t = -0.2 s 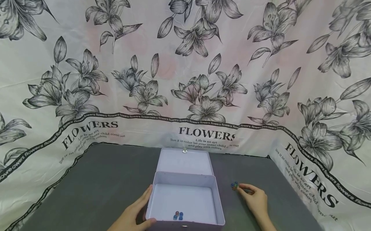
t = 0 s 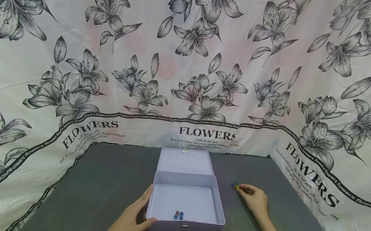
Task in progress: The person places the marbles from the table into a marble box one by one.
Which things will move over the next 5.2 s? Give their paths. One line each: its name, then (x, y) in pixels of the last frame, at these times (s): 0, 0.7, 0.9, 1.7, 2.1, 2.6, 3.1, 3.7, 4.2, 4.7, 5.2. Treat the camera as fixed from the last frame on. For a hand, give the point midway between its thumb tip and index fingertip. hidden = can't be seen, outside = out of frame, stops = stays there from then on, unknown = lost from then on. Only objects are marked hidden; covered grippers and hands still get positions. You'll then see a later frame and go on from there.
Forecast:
yellow glass marble: (237, 187) (236, 187) (237, 187) (238, 186) (238, 185) (232, 178) (223, 169) (204, 171) (191, 170) (189, 176) (185, 189)
right hand: (240, 186) (239, 186) (239, 186) (240, 185) (239, 183) (234, 177) (225, 169) (205, 170) (194, 170) (190, 176) (187, 190)

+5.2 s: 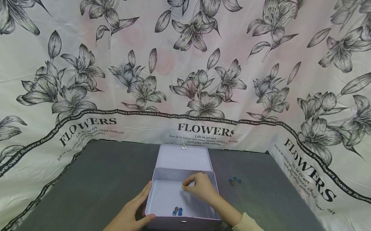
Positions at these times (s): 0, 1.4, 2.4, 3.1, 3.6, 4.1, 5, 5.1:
yellow glass marble: (183, 187) (176, 215) stops
right hand: (186, 187) (190, 175) (215, 170) (241, 173) (242, 180) stops

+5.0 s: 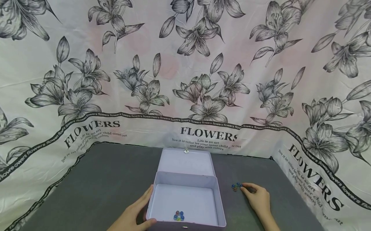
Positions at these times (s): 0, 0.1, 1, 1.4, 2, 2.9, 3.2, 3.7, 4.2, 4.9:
light blue glass marble: (242, 185) (242, 185) (243, 171) (236, 172) (202, 172) (183, 172) (182, 176) (180, 194) (173, 213) (173, 213)
right hand: (244, 185) (244, 184) (243, 172) (237, 172) (205, 172) (188, 170) (188, 176) (186, 193) (183, 193) (187, 178)

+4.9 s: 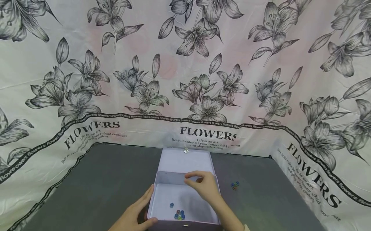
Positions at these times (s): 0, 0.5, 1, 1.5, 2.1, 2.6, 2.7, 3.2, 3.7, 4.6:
blue glass marble: (237, 183) (237, 183) (237, 183) (237, 183) (237, 183) (237, 183) (237, 183) (237, 182) (237, 183) (242, 167)
right hand: (188, 178) (190, 175) (203, 175) (232, 173) (242, 178) (240, 183) (240, 183) (239, 182) (240, 181) (242, 168)

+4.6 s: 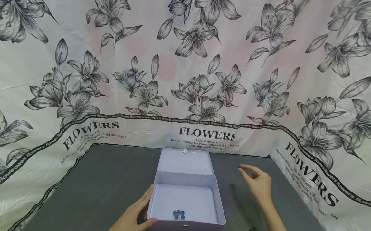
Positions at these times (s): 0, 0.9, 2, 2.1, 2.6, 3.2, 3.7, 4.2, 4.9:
blue glass marble: (240, 167) (210, 169) (185, 175) (185, 175) (183, 185) (179, 202) stops
right hand: (241, 168) (212, 169) (188, 175) (188, 176) (186, 189) (187, 191) (188, 181) (198, 172) (231, 172)

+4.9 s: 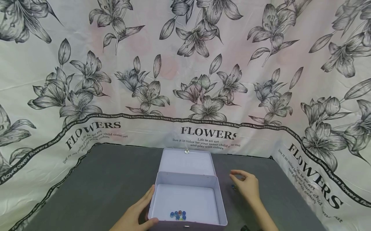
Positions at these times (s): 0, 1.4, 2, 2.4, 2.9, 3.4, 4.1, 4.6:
green glass marble: hidden (235, 176) (223, 163) (198, 168) (181, 185) (184, 196) (179, 206) (179, 206)
right hand: (232, 173) (237, 175) (224, 165) (200, 170) (183, 187) (186, 197) (188, 187) (207, 176)

